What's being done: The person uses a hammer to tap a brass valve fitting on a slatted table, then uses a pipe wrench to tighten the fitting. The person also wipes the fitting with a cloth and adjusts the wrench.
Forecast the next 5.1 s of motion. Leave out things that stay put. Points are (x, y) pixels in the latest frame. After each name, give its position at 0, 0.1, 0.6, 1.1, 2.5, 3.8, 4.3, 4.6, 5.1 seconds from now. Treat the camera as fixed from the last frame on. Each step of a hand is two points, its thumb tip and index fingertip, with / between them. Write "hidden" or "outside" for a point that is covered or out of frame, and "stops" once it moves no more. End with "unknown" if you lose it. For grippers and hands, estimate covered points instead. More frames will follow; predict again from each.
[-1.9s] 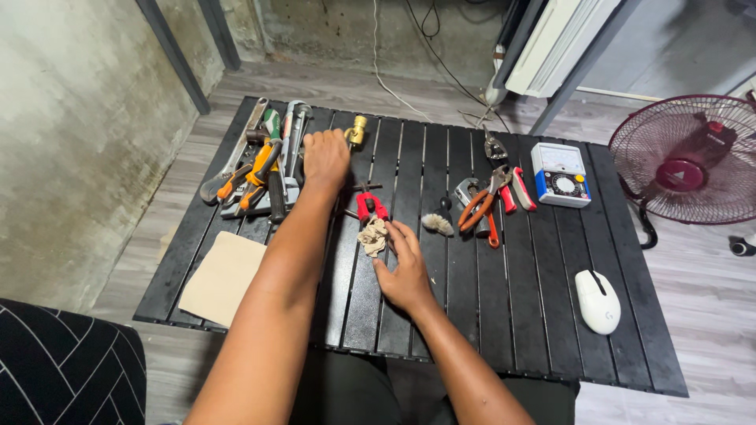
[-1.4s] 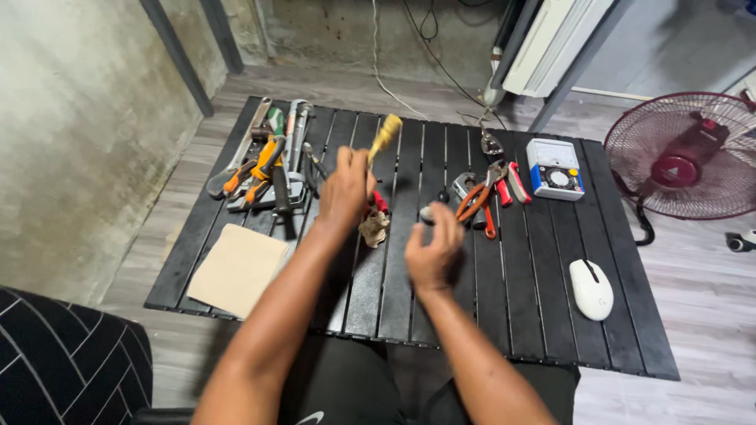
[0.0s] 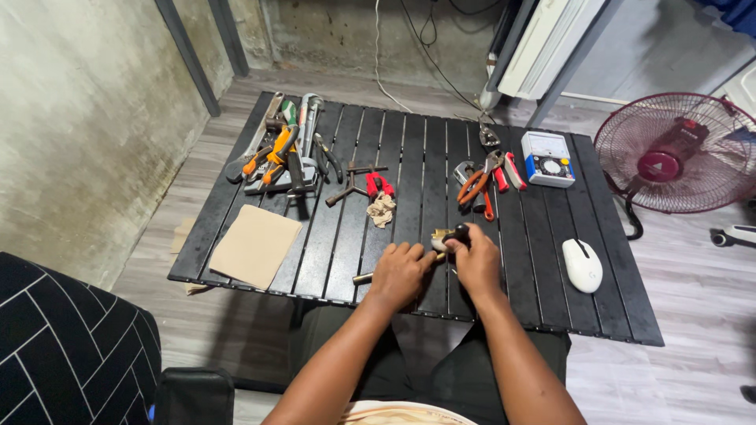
brass torch fitting with curved steel tube: (408, 266) (409, 264) (411, 264) (412, 262) (421, 242) (420, 244) (421, 248) (412, 245) (412, 246)
small black-handled brush with pale bristles: (450, 237) (446, 237) (442, 242) (444, 244) (440, 240) (419, 233) (420, 232) (360, 221) (367, 221)
left hand: (424, 266)/(433, 254) (422, 265)/(433, 251) (433, 265)/(426, 262) (433, 263)/(427, 260) (432, 262)/(435, 231) (419, 240)/(416, 234) (411, 240)/(412, 234) (361, 225)/(360, 218) (367, 230)/(368, 225)
right hand: (446, 239)/(459, 227) (444, 239)/(456, 229) (452, 248)/(447, 233) (448, 246)/(456, 237) (429, 245)/(439, 235) (438, 253)/(437, 246) stops

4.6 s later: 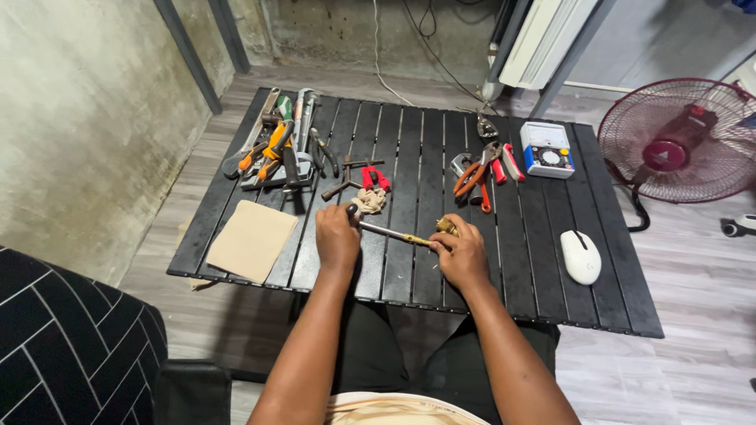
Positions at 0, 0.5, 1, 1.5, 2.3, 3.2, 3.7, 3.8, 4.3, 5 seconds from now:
small black-handled brush with pale bristles: (353, 214) (360, 214) (407, 221) (419, 237) (373, 216) (350, 210) (360, 216) (362, 220) (390, 228) (413, 232)
crumpled beige cloth: (370, 201) (370, 201) (387, 202) (401, 201) stops
left hand: (355, 219)/(353, 211) (361, 224)/(362, 218) (404, 231)/(404, 223) (414, 246)/(417, 230) (364, 225)/(370, 210) (351, 210)/(349, 202) (357, 222)/(360, 210) (357, 226)/(361, 213) (391, 233)/(389, 223) (407, 240)/(408, 233)

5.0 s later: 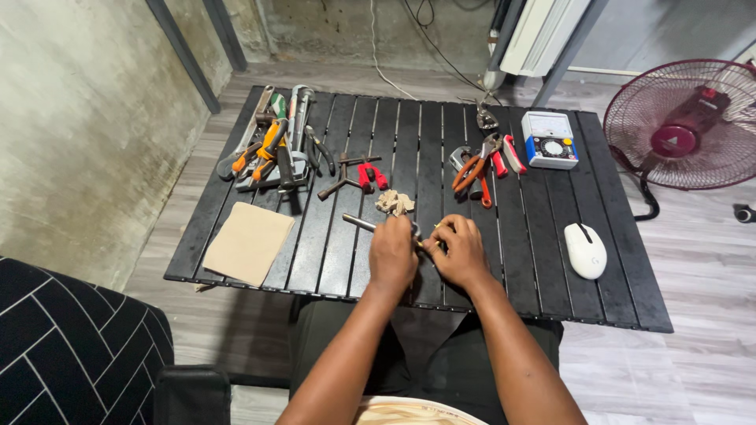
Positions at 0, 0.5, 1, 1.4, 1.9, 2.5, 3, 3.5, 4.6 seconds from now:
small black-handled brush with pale bristles: (412, 230) (398, 222) (377, 206) (384, 207) (404, 221) (426, 234) (419, 214) (378, 208) (375, 208)
left hand: (406, 239)/(407, 231) (390, 222)/(388, 214) (374, 221)/(373, 205) (378, 211)/(376, 198) (395, 233)/(398, 220) (416, 239)/(416, 227) (430, 233)/(416, 215) (369, 217)/(372, 209) (370, 216)/(371, 203)
right hand: (426, 243)/(434, 240) (423, 247)/(433, 244) (423, 247)/(434, 244) (422, 248)/(433, 244) (423, 248)/(434, 244) (426, 247)/(438, 226) (433, 243)/(441, 216) (427, 244)/(436, 217) (427, 234)/(431, 223)

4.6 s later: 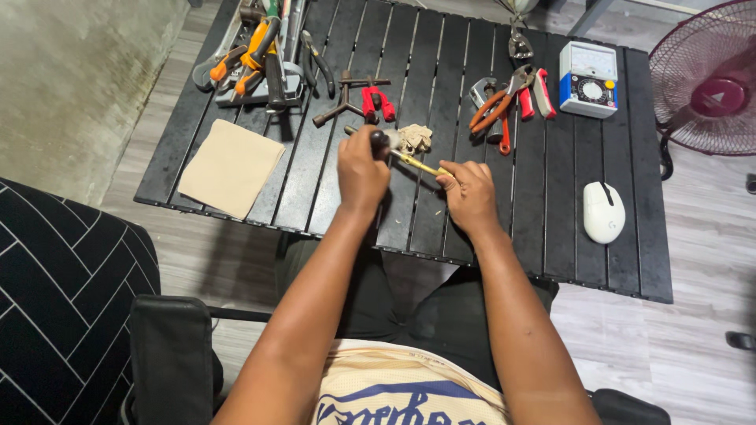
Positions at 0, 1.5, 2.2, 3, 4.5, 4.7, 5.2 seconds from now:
small black-handled brush with pale bristles: (383, 141) (395, 141) (404, 150) (355, 136) (386, 168) (387, 167) (361, 162)
left hand: (376, 150)/(379, 135) (384, 156)/(392, 132) (389, 164)/(397, 144) (355, 145)/(356, 132) (382, 171)/(387, 156) (375, 176)/(377, 147) (356, 167)/(347, 119)
right hand: (438, 177)/(443, 164) (428, 190)/(445, 182) (425, 195)/(443, 186) (426, 193)/(443, 182) (401, 179)/(402, 150) (387, 175)/(389, 154) (373, 169)/(368, 154)

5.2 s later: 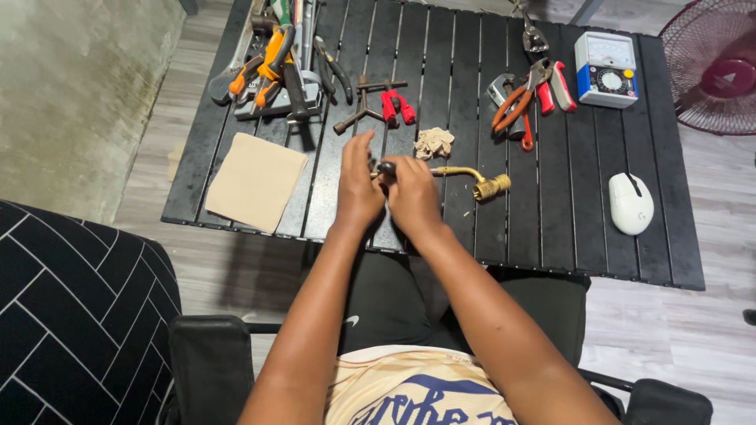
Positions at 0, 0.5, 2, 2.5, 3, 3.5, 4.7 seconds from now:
small black-handled brush with pale bristles: (385, 170) (387, 155) (471, 158) (459, 168) (468, 174) (478, 159) (477, 167)
left hand: (380, 175)/(371, 128) (377, 175)/(364, 129) (410, 179)/(429, 165) stops
right hand: (397, 176)/(392, 162) (386, 164)/(392, 147) (466, 163)/(474, 149) (473, 174)/(465, 160) (479, 176)/(477, 162) (471, 158)/(484, 146) (481, 175)/(476, 164)

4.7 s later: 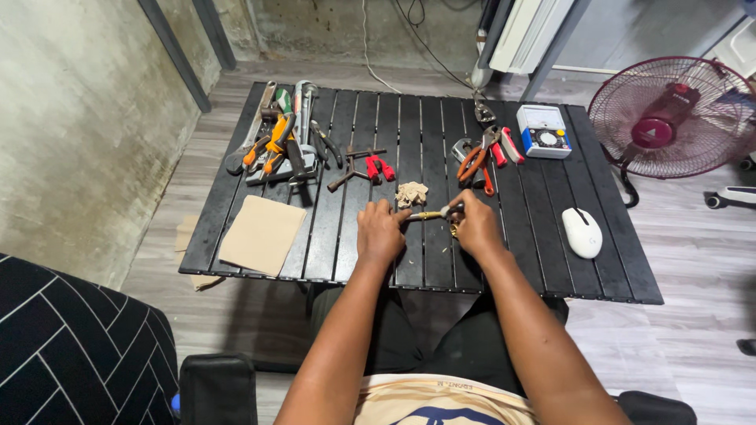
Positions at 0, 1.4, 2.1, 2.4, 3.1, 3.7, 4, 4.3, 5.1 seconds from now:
small black-handled brush with pale bristles: (452, 209) (434, 205) (430, 203) (411, 207) (440, 198) (421, 202) (438, 199) (407, 211) (417, 209)
left hand: (396, 225)/(411, 212) (398, 223)/(411, 210) (401, 221)/(397, 202) (399, 223)/(396, 196) (400, 221)/(394, 193) (400, 222)/(393, 193) (399, 222)/(392, 193) (400, 221)/(392, 192) (369, 227)/(377, 187)
right hand: (457, 215)/(451, 207) (435, 208)/(441, 200) (431, 210)/(437, 200) (416, 213)/(422, 202) (441, 209)/(444, 197) (425, 211)/(426, 199) (437, 208)/(437, 195) (420, 217)/(414, 203) (421, 213)/(419, 203)

